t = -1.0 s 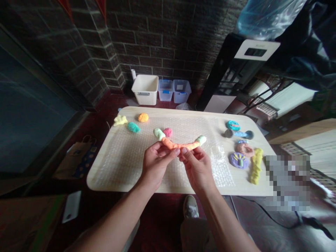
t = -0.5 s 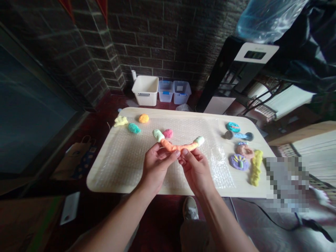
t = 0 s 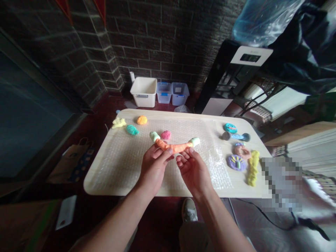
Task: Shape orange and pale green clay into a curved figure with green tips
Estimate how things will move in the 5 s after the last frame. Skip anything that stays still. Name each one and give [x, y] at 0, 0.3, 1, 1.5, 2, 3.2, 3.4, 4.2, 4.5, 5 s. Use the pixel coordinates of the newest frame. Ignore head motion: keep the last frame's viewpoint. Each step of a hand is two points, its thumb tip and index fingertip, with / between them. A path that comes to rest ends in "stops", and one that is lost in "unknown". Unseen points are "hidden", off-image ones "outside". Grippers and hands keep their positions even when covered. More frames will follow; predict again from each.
orange clay roll with pale green tips: [175, 148] [174, 148] [176, 151] [178, 161] [174, 159] [181, 162] [182, 161] [183, 161] [185, 153] [183, 148]
left hand: [175, 149]/[171, 146] [177, 151]/[170, 147] [170, 145]/[170, 145] [176, 152]/[180, 152] [168, 146]/[173, 148] [175, 153]/[173, 141] [173, 154]/[170, 144] [172, 157]/[169, 151] [173, 160]/[170, 157] [170, 154]/[169, 151]
right hand: [188, 148]/[185, 150] [185, 149]/[184, 153] [189, 147]/[185, 148] [187, 148]/[179, 146] [184, 150]/[176, 151] [187, 154]/[190, 143] [191, 157]/[193, 147] [198, 155]/[193, 150] [200, 160]/[196, 154] [193, 164]/[191, 155]

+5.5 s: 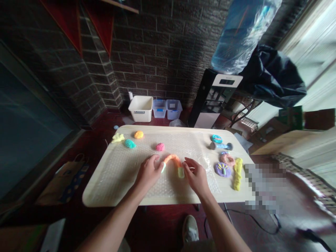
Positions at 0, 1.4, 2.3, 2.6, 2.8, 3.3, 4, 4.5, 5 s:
orange clay roll with pale green tips: [173, 157] [183, 153] [177, 161] [176, 163] [175, 160] [173, 158] [175, 156] [171, 159] [166, 153]
left hand: [163, 164]/[161, 158] [178, 154]/[178, 152] [175, 154]/[177, 158] [179, 161]/[178, 163] [178, 161]/[176, 162] [171, 152]/[171, 154] [172, 152]/[171, 149] [170, 153]/[169, 153] [163, 148]/[163, 152]
right hand: [183, 162]/[183, 160] [177, 156]/[182, 153] [179, 165]/[176, 162] [179, 167]/[177, 169] [178, 165]/[176, 167] [177, 161]/[176, 158] [182, 152]/[179, 157] [177, 152]/[173, 153] [168, 156]/[166, 159]

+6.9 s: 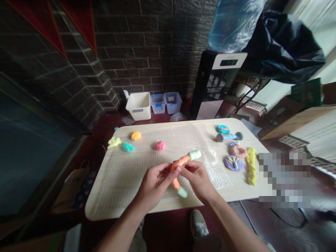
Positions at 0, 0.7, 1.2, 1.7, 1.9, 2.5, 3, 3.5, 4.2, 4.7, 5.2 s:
orange clay roll with pale green tips: [174, 168] [145, 159] [123, 190] [139, 213] [155, 209] [185, 185] [179, 186] [208, 170] [178, 157] [177, 161] [181, 162]
left hand: [179, 172]/[182, 168] [143, 153]/[145, 152] [116, 189]/[116, 186] [132, 227]/[134, 203] [147, 225]/[148, 200] [156, 179]/[159, 172] [174, 183]/[171, 175] [157, 167]/[153, 162] [152, 171]/[148, 165] [157, 172]/[153, 167] [165, 174]/[161, 164]
right hand: [177, 167]/[177, 173] [195, 159]/[189, 160] [190, 196]/[184, 192] [142, 232]/[148, 206] [153, 222]/[159, 209] [186, 187]/[185, 183] [185, 186]/[182, 189] [207, 166]/[206, 163] [182, 167]/[184, 154] [190, 171]/[189, 165] [192, 169]/[192, 164]

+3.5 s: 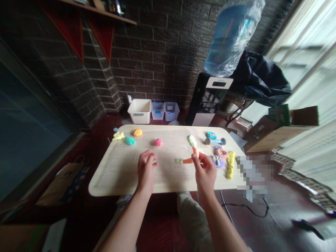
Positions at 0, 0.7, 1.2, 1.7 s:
orange clay roll with pale green tips: [194, 158] [172, 151] [172, 152] [175, 152]
left hand: [156, 154]/[152, 152] [151, 157]/[148, 153] [155, 159]/[152, 155] [161, 161]/[158, 155]
right hand: [194, 154]/[194, 155] [175, 159]/[177, 149] [181, 161]/[180, 157] [183, 156]/[183, 155]

